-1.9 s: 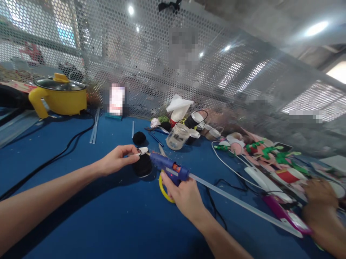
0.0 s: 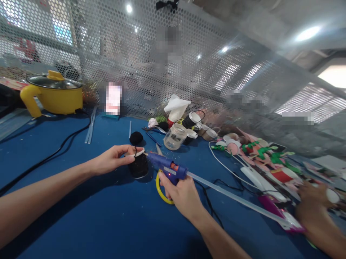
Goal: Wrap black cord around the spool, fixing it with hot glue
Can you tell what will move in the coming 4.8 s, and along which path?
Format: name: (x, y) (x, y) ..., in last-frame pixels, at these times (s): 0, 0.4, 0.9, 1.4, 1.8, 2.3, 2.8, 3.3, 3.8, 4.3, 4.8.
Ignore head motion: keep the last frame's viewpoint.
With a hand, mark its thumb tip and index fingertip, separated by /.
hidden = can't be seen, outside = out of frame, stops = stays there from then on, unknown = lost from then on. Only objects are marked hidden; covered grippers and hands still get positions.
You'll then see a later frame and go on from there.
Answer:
blue hot glue gun: (169, 167) (168, 168) (165, 171) (170, 165) (170, 163) (171, 164) (171, 165) (189, 150) (187, 123) (184, 124) (191, 130)
white spool wrapped in black cord: (139, 165) (139, 164) (138, 165) (139, 164) (139, 163) (139, 164) (139, 164) (139, 165) (135, 171) (135, 176) (140, 181)
left hand: (137, 157)/(130, 160) (137, 157)/(130, 161) (136, 157)/(130, 160) (136, 157)/(129, 160) (135, 158)/(129, 160) (135, 157)/(129, 160) (135, 157)/(130, 160) (135, 159)/(129, 161) (134, 167)/(127, 169) (136, 172)/(128, 174) (141, 177)/(134, 178)
right hand: (160, 174)/(163, 187) (159, 174)/(163, 187) (157, 177)/(161, 188) (161, 170)/(165, 184) (161, 170)/(165, 183) (161, 169)/(166, 183) (161, 171)/(165, 185) (177, 156)/(177, 163) (182, 122)/(182, 128) (182, 124)/(182, 134) (141, 153)/(138, 166)

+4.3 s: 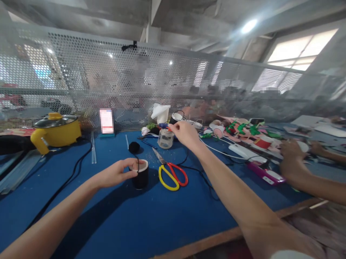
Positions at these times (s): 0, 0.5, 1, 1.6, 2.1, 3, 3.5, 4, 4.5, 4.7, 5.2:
white spool wrapped in black cord: (140, 175) (145, 178) (146, 178) (147, 180) (145, 180) (144, 182) (144, 183) (143, 182) (144, 178) stops
left hand: (139, 172)/(134, 175) (145, 175)/(140, 177) (144, 169)/(140, 173) (142, 171)/(140, 174) (143, 173)/(141, 174) (146, 177)/(146, 176) (147, 175)/(149, 173) (147, 171)/(142, 176) (145, 170)/(140, 174) stops
right hand: (166, 127)/(169, 135) (140, 157)/(141, 167) (154, 160)/(155, 163) (153, 163)/(154, 166) (151, 164)/(153, 167) (150, 166)/(152, 169) (150, 166)/(152, 169) (148, 169)/(150, 171) (158, 149)/(158, 151) (180, 123)/(179, 126) (170, 130)/(170, 133)

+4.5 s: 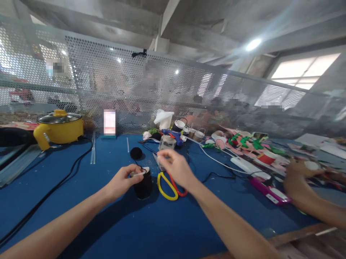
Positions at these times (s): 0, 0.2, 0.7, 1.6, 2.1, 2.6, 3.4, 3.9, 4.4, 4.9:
blue hot glue gun: (174, 135) (174, 135) (174, 135) (169, 165) (163, 172) (165, 170) stops
white spool wrapped in black cord: (143, 183) (142, 183) (142, 183) (139, 176) stops
left hand: (145, 175)/(139, 179) (144, 174)/(138, 178) (142, 175)/(137, 178) (137, 169)/(133, 174) stops
right hand: (160, 155)/(159, 156) (184, 130)/(182, 133) (172, 136)/(172, 139) (163, 172)/(165, 181) (158, 178)/(164, 188) (159, 178)/(164, 187) (159, 178)/(163, 188) (159, 176)/(164, 186) stops

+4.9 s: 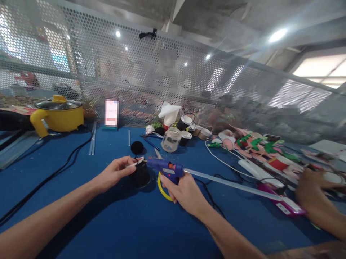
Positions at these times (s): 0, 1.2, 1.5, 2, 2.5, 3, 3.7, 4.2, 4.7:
blue hot glue gun: (168, 168) (168, 167) (168, 167) (169, 167) (177, 155) (178, 125) (177, 130) stops
white spool wrapped in black cord: (141, 173) (140, 173) (141, 174) (140, 174) (140, 174) (138, 174) (139, 174) (141, 177) (144, 182)
left hand: (138, 166)/(131, 171) (136, 166)/(131, 171) (137, 166)/(131, 171) (137, 166)/(131, 172) (137, 166)/(131, 171) (136, 167)/(130, 172) (137, 168)/(130, 173) (138, 169)/(132, 174) (139, 172)/(136, 176)
right hand: (160, 175)/(166, 185) (162, 174)/(167, 186) (161, 174)/(167, 186) (161, 175)/(166, 186) (171, 164)/(175, 171) (176, 127)/(176, 132) (160, 133)/(160, 141) (140, 154)/(140, 160) (153, 160)/(153, 162)

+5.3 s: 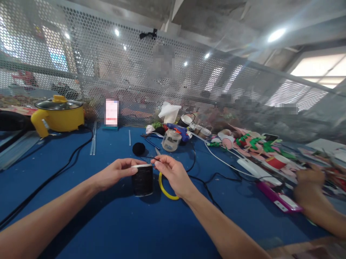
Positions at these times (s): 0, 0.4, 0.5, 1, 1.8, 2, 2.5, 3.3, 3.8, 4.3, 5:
ball of black cord: (139, 149) (139, 149) (139, 149) (139, 149) (139, 149) (139, 149) (139, 149) (131, 138) (135, 129) stops
left hand: (140, 168)/(140, 174) (139, 170)/(136, 175) (139, 170)/(136, 175) (140, 171)/(139, 172) (146, 172)/(142, 175) (146, 171)/(143, 175) (146, 173)/(144, 178) (146, 176)/(146, 182) (146, 176)/(145, 180) (146, 179)/(144, 185) (145, 175)/(143, 181)
right hand: (155, 162)/(154, 163) (154, 163)/(153, 164) (153, 163)/(152, 165) (153, 163)/(155, 167) (150, 166)/(150, 168) (151, 170)/(149, 168) (150, 157)/(148, 161) (141, 132)/(140, 139) (148, 141)/(149, 152) (123, 137)/(121, 145) (175, 133)/(179, 137)

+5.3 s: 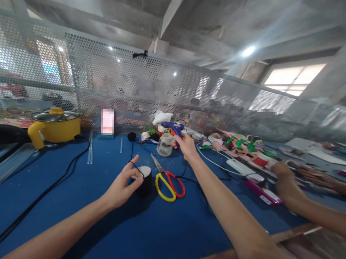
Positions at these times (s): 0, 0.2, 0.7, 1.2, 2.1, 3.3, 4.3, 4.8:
blue hot glue gun: (174, 128) (174, 139) (166, 168) (164, 173) (163, 174) (165, 170) stops
left hand: (143, 177)/(140, 184) (142, 176)/(140, 182) (139, 167)/(134, 175) (139, 169)/(135, 174) stops
right hand: (174, 136)/(175, 136) (172, 151)/(171, 147) (160, 176)/(166, 186) (160, 178)/(159, 181) (160, 179)/(159, 177) (162, 176)/(162, 181) (163, 176)/(165, 186) (162, 178)/(166, 189)

